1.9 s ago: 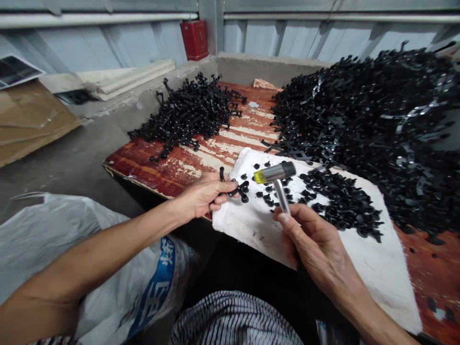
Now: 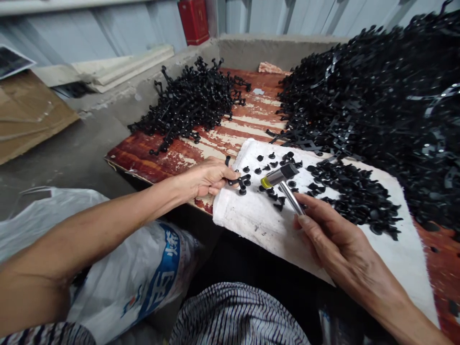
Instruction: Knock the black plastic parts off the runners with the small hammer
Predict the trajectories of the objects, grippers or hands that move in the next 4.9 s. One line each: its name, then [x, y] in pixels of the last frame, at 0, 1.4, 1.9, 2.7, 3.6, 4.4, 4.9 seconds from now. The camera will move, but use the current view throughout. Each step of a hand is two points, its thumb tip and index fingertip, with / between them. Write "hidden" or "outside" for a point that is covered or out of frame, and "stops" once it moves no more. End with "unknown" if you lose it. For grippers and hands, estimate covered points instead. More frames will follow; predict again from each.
small hammer with yellow tip: [295, 204] [296, 203] [287, 189] [316, 165] [304, 201] [297, 203] [275, 187]
right hand: [299, 215]/[290, 197] [301, 214]/[290, 199] [296, 204]/[280, 176] [314, 195]/[303, 150] [306, 213]/[300, 194] [302, 215]/[292, 193] [296, 207]/[277, 176]

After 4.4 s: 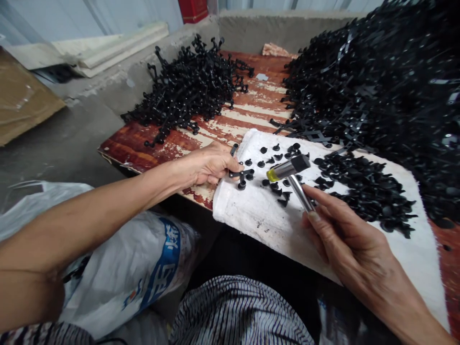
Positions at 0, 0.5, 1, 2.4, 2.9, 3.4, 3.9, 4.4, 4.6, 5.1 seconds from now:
small hammer with yellow tip: [304, 199] [281, 182] hidden [320, 198] [318, 197] [293, 148] [293, 147] [281, 164] [315, 159] [327, 183]
branched black plastic runner: [237, 171] [236, 172] [237, 171] [240, 176] [238, 177] [237, 174] [236, 175] [250, 192] [266, 174] [250, 175]
left hand: [241, 172]/[236, 163] [242, 173]/[235, 163] [240, 172]/[235, 165] [245, 168]/[240, 174] [247, 168]/[242, 174] [244, 169]/[238, 170] [240, 170]/[236, 171] [260, 179]/[248, 183] [248, 159]/[233, 174] [250, 169]/[248, 175]
right hand: [309, 213]/[298, 188] [303, 204]/[284, 170] unknown

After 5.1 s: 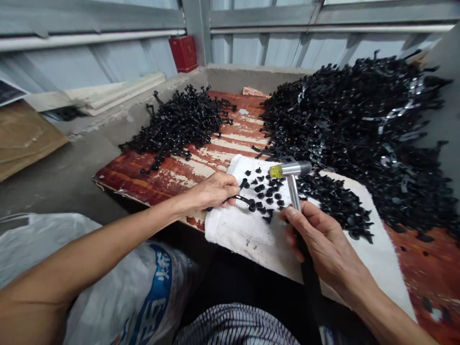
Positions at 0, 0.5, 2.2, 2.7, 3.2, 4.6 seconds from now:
small hammer with yellow tip: [296, 201] [299, 204] [282, 176] [282, 178] [329, 198] [298, 199]
branched black plastic runner: [237, 196] [239, 195] [238, 194] [233, 187] hidden hidden
left hand: [237, 191]/[236, 197] [238, 190]/[237, 196] [239, 191]/[232, 197] [236, 181]/[230, 186] [233, 120]/[234, 122] [273, 240]/[265, 249]
right hand: [281, 206]/[283, 219] [287, 209]/[289, 224] [280, 196]/[270, 171] [283, 193]/[273, 172] [333, 197]/[320, 185] [285, 214]/[284, 208]

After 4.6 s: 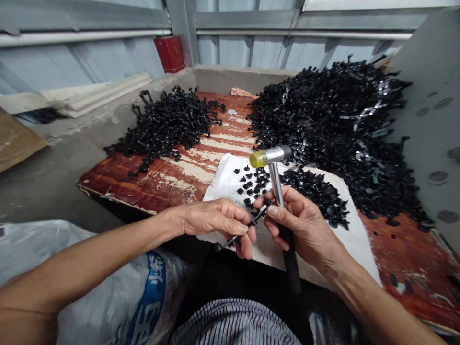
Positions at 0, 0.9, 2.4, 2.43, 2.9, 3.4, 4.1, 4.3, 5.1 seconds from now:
small hammer with yellow tip: [278, 193] [274, 198] [292, 210] [292, 211] [292, 211] [278, 203] [259, 191] [280, 181] [276, 185]
branched black plastic runner: [246, 227] [252, 225] [228, 202] [228, 202] [228, 202] [226, 198] [226, 198] [227, 198] [228, 205]
left hand: [256, 231]/[251, 241] [255, 223]/[251, 234] [233, 191]/[232, 201] [233, 191]/[232, 201] [233, 191]/[232, 201] [232, 190]/[229, 195] [232, 192]/[228, 195] [231, 191]/[227, 196] [239, 194]/[229, 202]
right hand: [267, 207]/[268, 202] [254, 206]/[259, 208] [278, 216]/[279, 213] [278, 216]/[279, 213] [277, 216]/[278, 214] [280, 214]/[269, 189] [278, 210]/[258, 182] [281, 205]/[264, 174] [263, 195]/[259, 189]

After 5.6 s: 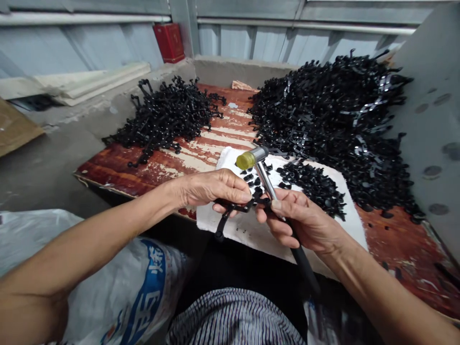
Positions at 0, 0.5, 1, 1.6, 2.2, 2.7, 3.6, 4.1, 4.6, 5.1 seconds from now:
small hammer with yellow tip: [270, 190] [275, 197] [286, 199] [299, 201] [300, 201] [298, 201] [283, 190] [291, 195] [280, 207] [287, 205]
branched black plastic runner: [237, 207] [241, 219] [251, 201] [238, 187] [238, 186] [239, 186] [238, 187] [235, 186] [231, 191] [234, 206]
left hand: [257, 206]/[243, 210] [254, 220]/[240, 223] [257, 203]/[247, 205] [243, 188]/[237, 186] [242, 189]/[238, 189] [242, 189]/[238, 187] [241, 190]/[238, 190] [241, 187]/[237, 190] [234, 196]/[237, 193] [239, 201]/[233, 212]
right hand: [271, 203]/[265, 212] [263, 208]/[265, 213] [262, 205]/[272, 205] [283, 203]/[284, 211] [285, 205]/[286, 212] [283, 205]/[283, 211] [297, 216]/[282, 180] [296, 213]/[285, 180] [299, 227]/[280, 201] [304, 222]/[285, 199]

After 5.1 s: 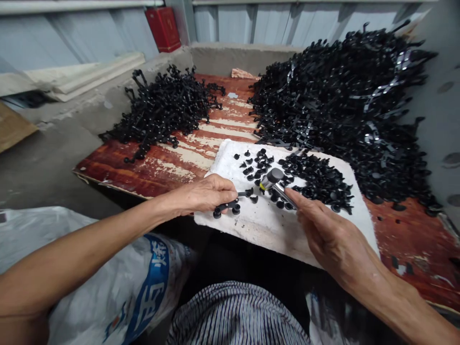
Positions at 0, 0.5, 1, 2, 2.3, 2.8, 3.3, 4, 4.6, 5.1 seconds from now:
small hammer with yellow tip: [288, 199] [289, 212] [279, 207] [283, 203] [289, 211] [269, 221] [273, 218] [277, 218] [276, 217] [263, 205]
branched black plastic runner: [231, 200] [231, 198] [226, 199] [225, 206] [216, 208] [222, 201] [217, 201] stops
left hand: [237, 196]/[230, 207] [235, 195]/[230, 204] [231, 197]/[222, 205] [228, 202]/[216, 214] [221, 203]/[210, 216] [226, 196]/[218, 206] [224, 196]/[218, 205] [224, 198]/[218, 207] stops
right hand: [306, 217]/[287, 193] [311, 236]/[285, 209] [305, 230]/[279, 204] [301, 224]/[280, 198] [303, 234]/[284, 204] [285, 238]/[263, 212] [289, 235]/[270, 211] [290, 235]/[273, 212] [289, 236]/[272, 211] [285, 227]/[263, 197]

